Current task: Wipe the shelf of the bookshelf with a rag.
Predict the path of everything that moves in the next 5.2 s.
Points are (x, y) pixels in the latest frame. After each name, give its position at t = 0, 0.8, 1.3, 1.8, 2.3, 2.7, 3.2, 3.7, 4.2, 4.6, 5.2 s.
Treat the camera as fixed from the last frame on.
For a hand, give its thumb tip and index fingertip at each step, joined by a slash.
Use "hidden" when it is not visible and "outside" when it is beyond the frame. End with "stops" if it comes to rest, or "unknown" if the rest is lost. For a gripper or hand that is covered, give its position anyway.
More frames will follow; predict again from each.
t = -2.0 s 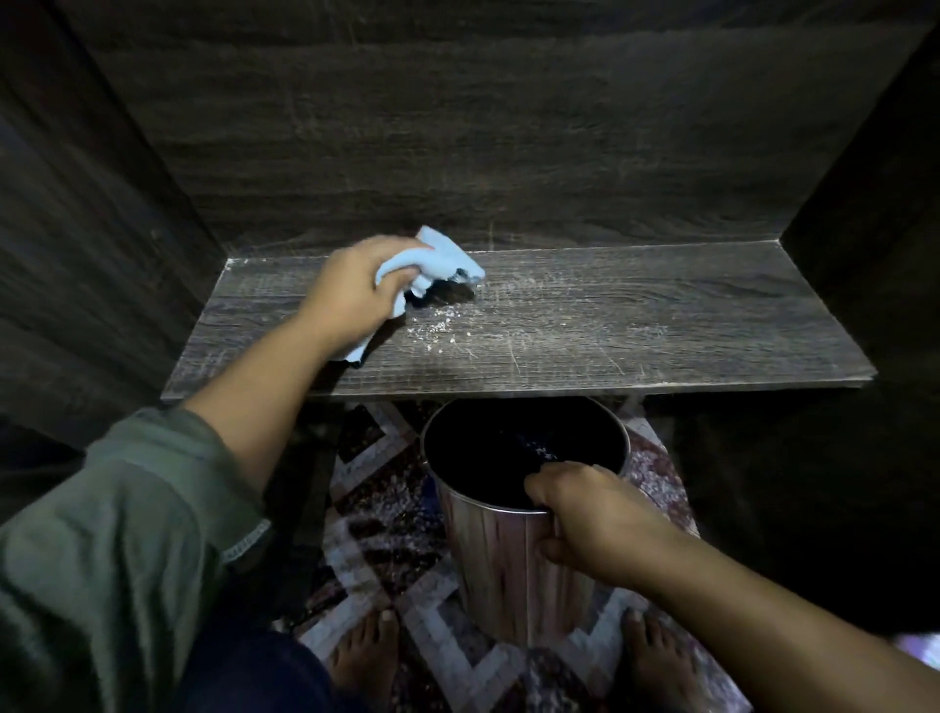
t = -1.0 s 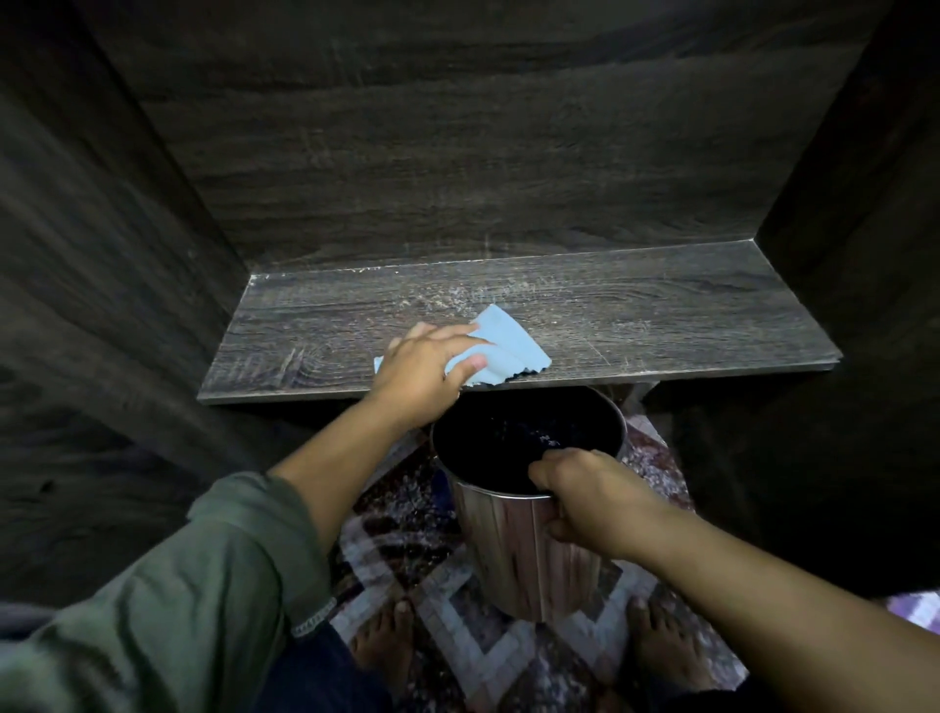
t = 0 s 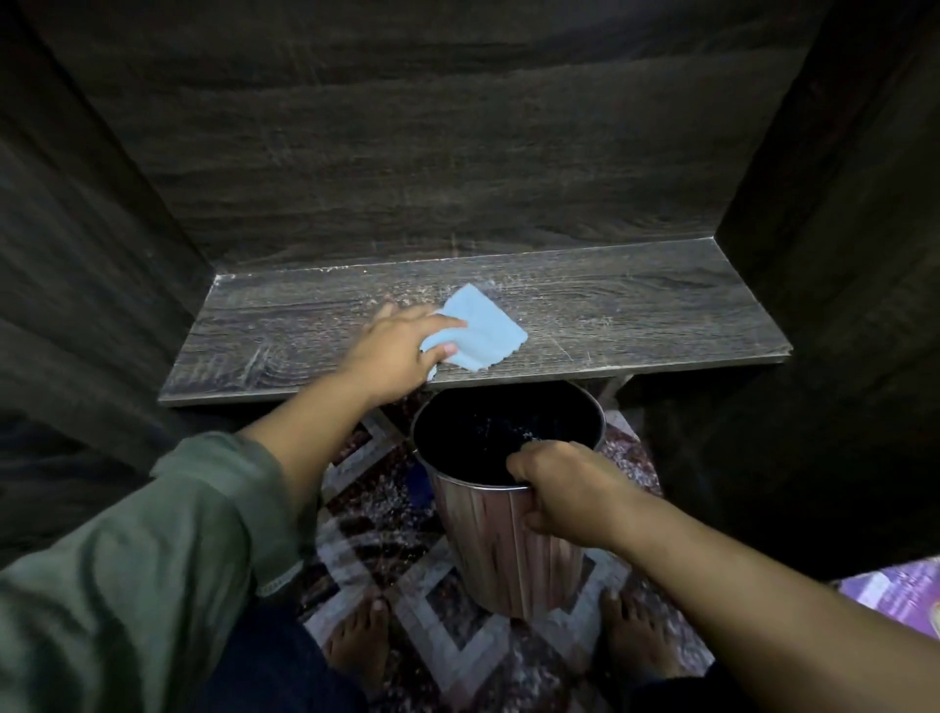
light blue rag: (470, 329) (444, 364) (332, 256) (341, 273) (339, 294) (379, 272) (265, 262) (279, 296) (256, 276) (236, 255) (284, 272)
wood-patterned waste bin: (508, 488) (507, 496) (476, 477) (477, 480) (477, 485) (476, 477) (467, 478) (461, 474) (465, 478) (463, 475) (466, 482)
left hand: (452, 346)/(462, 325) (430, 382)/(428, 353) (334, 269)/(313, 243) (352, 278)/(323, 259) (345, 292)/(348, 274) (384, 278)/(371, 256) (257, 270)/(249, 240) (274, 283)/(268, 280) (257, 278)/(227, 272) (228, 260)/(217, 249) (276, 276)/(280, 266)
right hand: (522, 518)/(515, 480) (523, 527)/(516, 497) (488, 508)/(482, 473) (489, 503)/(483, 475) (486, 509)/(480, 478) (489, 501)/(484, 473) (484, 505)/(482, 476) (475, 495)/(470, 469) (479, 499)/(473, 475) (477, 497)/(474, 476) (484, 510)/(480, 483)

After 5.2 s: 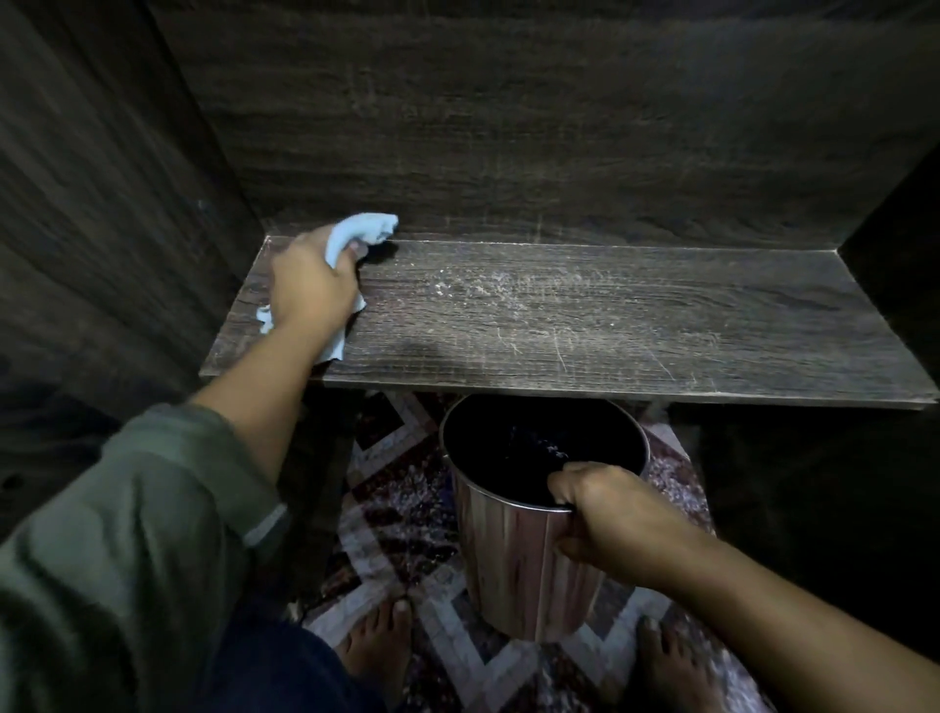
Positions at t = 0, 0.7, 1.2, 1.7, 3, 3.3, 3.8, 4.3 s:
light blue rag: (347, 241) (299, 220) (340, 250) (339, 250) (435, 265) (434, 261) (489, 284) (470, 285)
wood-patterned waste bin: (540, 507) (543, 510) (544, 515) (550, 508) (561, 518) (563, 511) (570, 519) (583, 524)
left hand: (340, 245)/(342, 234) (292, 238)/(279, 216) (326, 252)/(324, 246) (329, 252)/(313, 223) (420, 269)/(437, 250) (433, 281)/(428, 238) (488, 285)/(490, 259) (467, 262)/(475, 253)
right hand: (558, 541)/(559, 512) (559, 542)/(565, 515) (558, 553)/(564, 519) (564, 544)/(563, 512) (577, 559)/(590, 524) (581, 551)/(588, 515) (585, 551)/(583, 519) (597, 555)/(597, 525)

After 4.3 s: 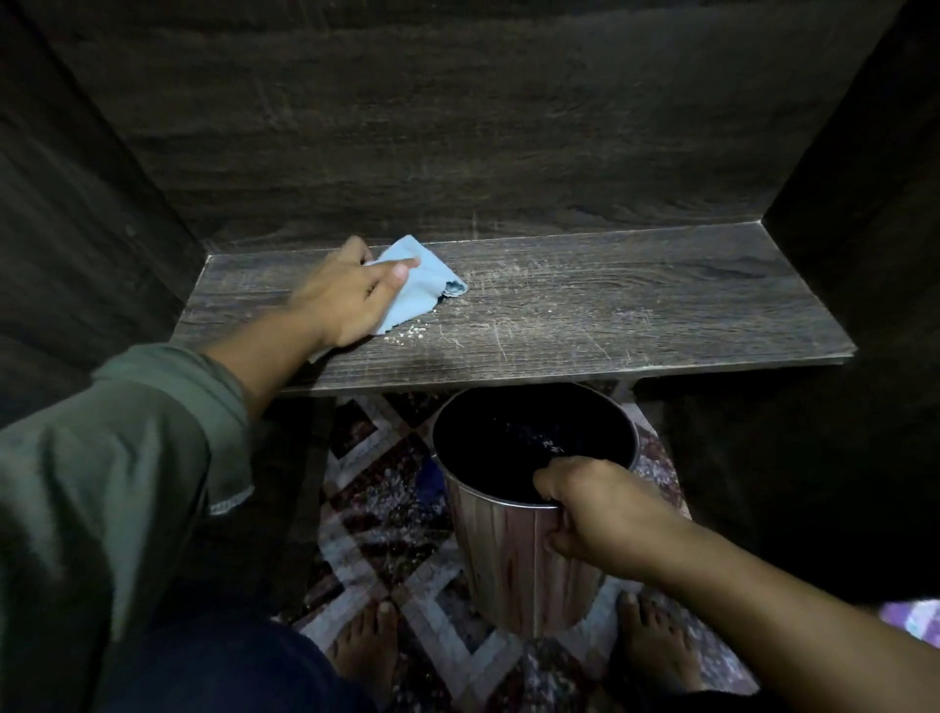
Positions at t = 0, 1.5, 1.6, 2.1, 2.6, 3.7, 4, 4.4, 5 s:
light blue rag: (411, 285) (529, 366) (522, 280) (542, 259) (559, 310) (440, 244) (456, 248) (478, 312) (475, 245)
wood-patterned waste bin: (532, 504) (560, 507) (573, 505) (597, 493) (584, 498) (523, 483) (529, 488) stops
left hand: (403, 264)/(414, 253) (508, 373)/(504, 334) (501, 300)/(492, 258) (544, 277)/(539, 246) (567, 328)/(540, 285) (449, 269)/(436, 227) (462, 260)/(447, 230) (468, 326)/(460, 288) (465, 253)/(459, 220)
right hand: (547, 532)/(544, 504) (583, 544)/(564, 513) (592, 537)/(571, 504) (617, 514)/(590, 487) (597, 525)/(580, 486) (538, 492)/(517, 462) (546, 506)/(526, 474) (534, 507)/(524, 473) (545, 503)/(527, 473)

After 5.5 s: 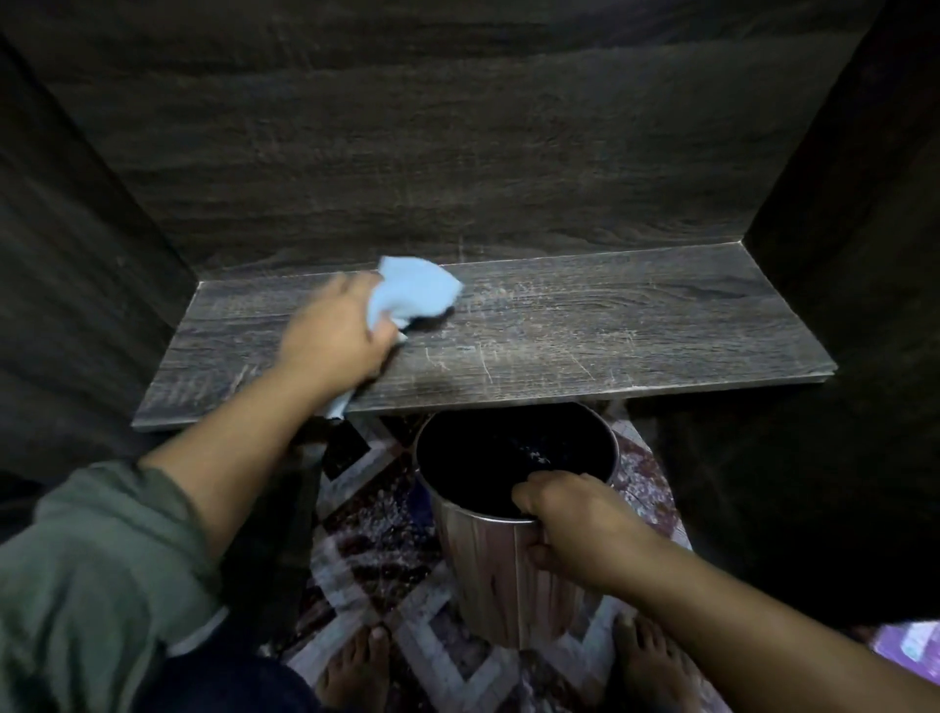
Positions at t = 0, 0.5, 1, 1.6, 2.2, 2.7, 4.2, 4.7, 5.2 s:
light blue rag: (402, 294) (455, 343) (210, 320) (430, 255) (506, 400) (452, 331) (403, 354) (509, 302) (676, 289)
wood-patterned waste bin: (515, 517) (504, 519) (478, 514) (512, 521) (533, 523) (526, 515) (444, 530) (469, 522) (527, 513)
left hand: (393, 317)/(383, 286) (449, 358)/(442, 320) (250, 342)/(220, 309) (413, 291)/(415, 247) (503, 396)/(509, 384) (456, 479)/(466, 416) (412, 539)/(434, 494) (436, 530)/(455, 493) (492, 514)/(509, 483)
right hand: (527, 538)/(515, 510) (517, 540)/(502, 506) (493, 536)/(480, 500) (533, 547)/(519, 515) (553, 558)/(537, 519) (538, 535)/(519, 503) (446, 375)/(422, 340) (521, 330)/(524, 288) (656, 309)/(682, 276)

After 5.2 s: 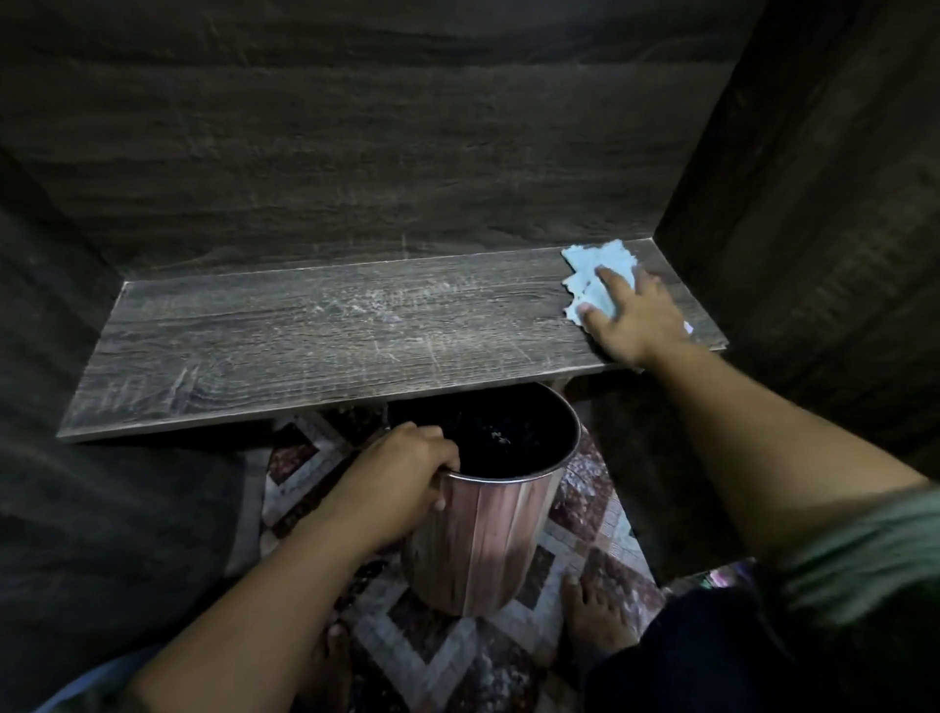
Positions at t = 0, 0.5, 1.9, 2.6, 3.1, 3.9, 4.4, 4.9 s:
light blue rag: (599, 279) (638, 240) (400, 336) (462, 362) (450, 379) (528, 329) (571, 317) (566, 315)
wood-patterned waste bin: (479, 488) (495, 479) (426, 501) (484, 492) (461, 510) (488, 494) (552, 465) (548, 445)
left hand: (447, 492)/(461, 462) (469, 477)/(478, 447) (390, 503)/(402, 470) (437, 508)/(452, 473) (421, 522)/(432, 489) (465, 516)/(473, 490) (510, 503)/(511, 502) (476, 481)/(491, 449)
right hand: (583, 298)/(604, 269) (617, 259)/(641, 228) (422, 347)/(384, 341) (494, 382)/(458, 363) (499, 395)/(451, 382) (560, 372)/(529, 330) (605, 348)/(573, 303) (596, 348)/(590, 287)

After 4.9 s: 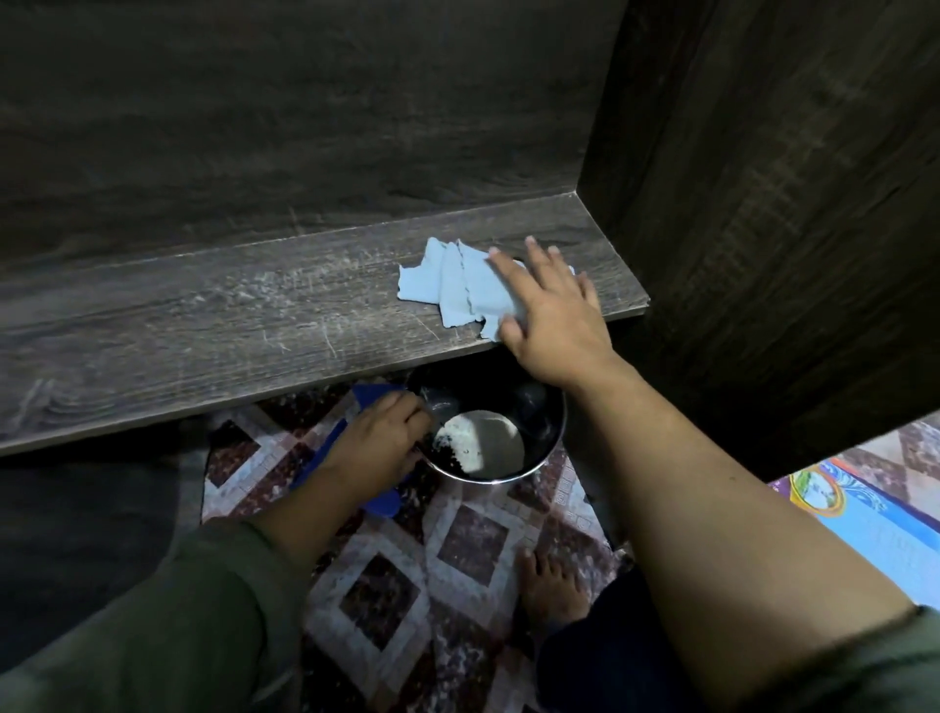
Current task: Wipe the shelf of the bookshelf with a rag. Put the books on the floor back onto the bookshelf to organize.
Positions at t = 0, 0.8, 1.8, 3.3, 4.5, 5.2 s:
light blue rag: (473, 284) (524, 53) hidden hidden hidden hidden
stack of books with blue and purple top cover: (869, 526) (869, 526) (869, 526) (872, 552) (900, 572) outside
left hand: (403, 468)/(417, 433) (396, 87)/outside outside (762, 533)/(798, 528) (772, 548)/(811, 532) (747, 665)/(773, 621)
right hand: (508, 317)/(497, 250) (636, 104)/outside outside (836, 601)/(841, 554) (877, 641)/(901, 589) outside/(853, 711)

